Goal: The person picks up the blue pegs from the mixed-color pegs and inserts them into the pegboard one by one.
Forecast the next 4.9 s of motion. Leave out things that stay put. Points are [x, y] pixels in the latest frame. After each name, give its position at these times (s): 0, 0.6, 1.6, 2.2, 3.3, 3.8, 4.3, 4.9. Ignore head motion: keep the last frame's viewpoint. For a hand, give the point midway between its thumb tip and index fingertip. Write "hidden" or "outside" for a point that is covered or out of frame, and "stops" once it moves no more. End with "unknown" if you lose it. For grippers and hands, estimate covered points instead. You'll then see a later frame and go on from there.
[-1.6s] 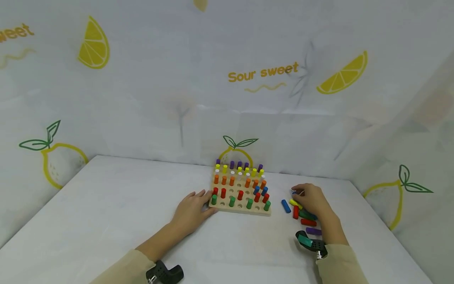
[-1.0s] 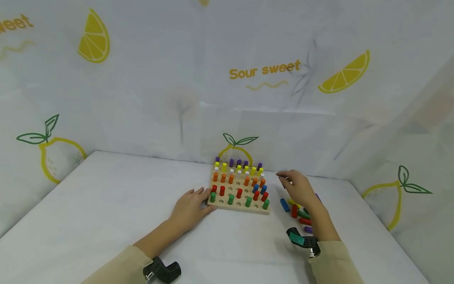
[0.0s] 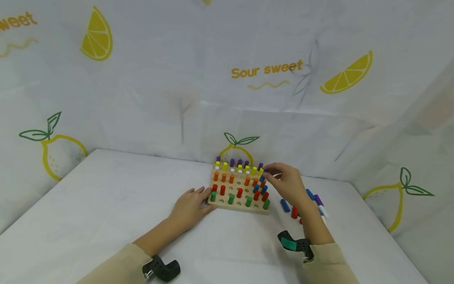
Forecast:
blue peg: [262, 178] [251, 184] [248, 189] stops
right hand: [269, 173] [257, 181] [252, 185] stops

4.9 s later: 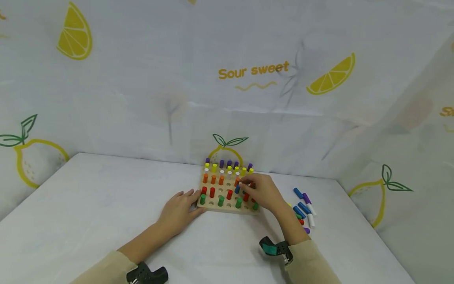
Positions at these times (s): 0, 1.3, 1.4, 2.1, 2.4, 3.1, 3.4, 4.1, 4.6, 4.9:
blue peg: hidden [274, 205] [274, 205] [274, 205] [275, 205] [271, 203] [269, 200] [259, 184] [244, 173] [238, 168]
right hand: [244, 186] [283, 184] [284, 187] [281, 200] [277, 202] [272, 204] [270, 199] [261, 182] [248, 171] [243, 165]

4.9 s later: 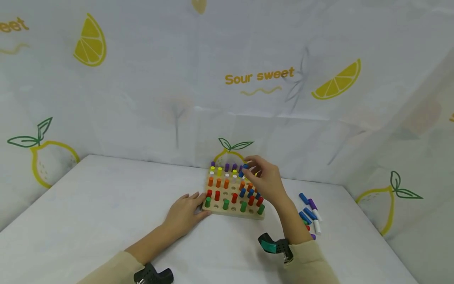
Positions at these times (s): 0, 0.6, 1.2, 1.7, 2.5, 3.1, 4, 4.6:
blue peg: [243, 171] [236, 180] [234, 188] stops
right hand: [248, 168] [242, 178] [239, 185] [239, 186] stops

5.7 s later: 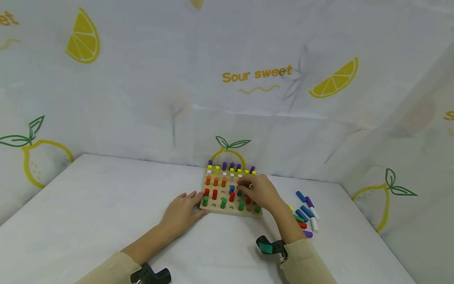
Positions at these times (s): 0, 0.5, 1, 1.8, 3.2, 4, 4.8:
blue peg: [301, 196] hidden hidden [299, 194] [276, 180] [250, 175] [232, 181]
right hand: [242, 188] [270, 179] [289, 184] [301, 193] [279, 175] [256, 171] [237, 177]

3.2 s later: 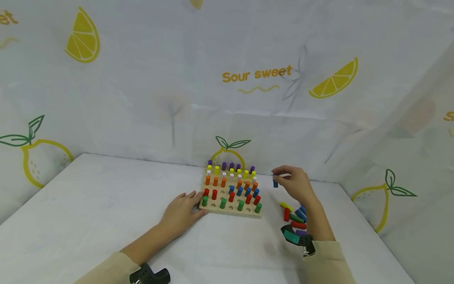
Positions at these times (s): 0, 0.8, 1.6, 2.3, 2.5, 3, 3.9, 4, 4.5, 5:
blue peg: [275, 181] [249, 175] [232, 181] [224, 189] stops
right hand: [279, 176] [255, 171] [236, 177] [228, 185] [227, 186] [227, 187] [226, 189] [226, 189] [230, 193] [250, 185]

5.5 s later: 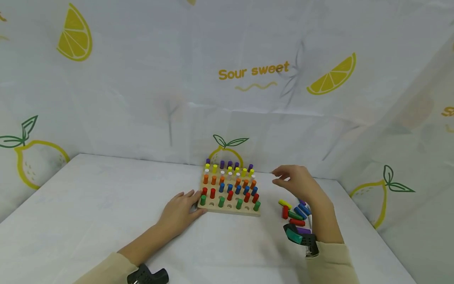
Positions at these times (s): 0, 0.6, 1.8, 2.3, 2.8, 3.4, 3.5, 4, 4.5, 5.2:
blue peg: [304, 209] [304, 209] [304, 208] [301, 203] [289, 192] [269, 183] [262, 180] [226, 175] [217, 177] [214, 182]
right hand: [278, 180] [297, 193] [308, 209] [304, 204] [289, 190] [269, 182] [263, 179] [228, 172] [220, 174] [217, 178]

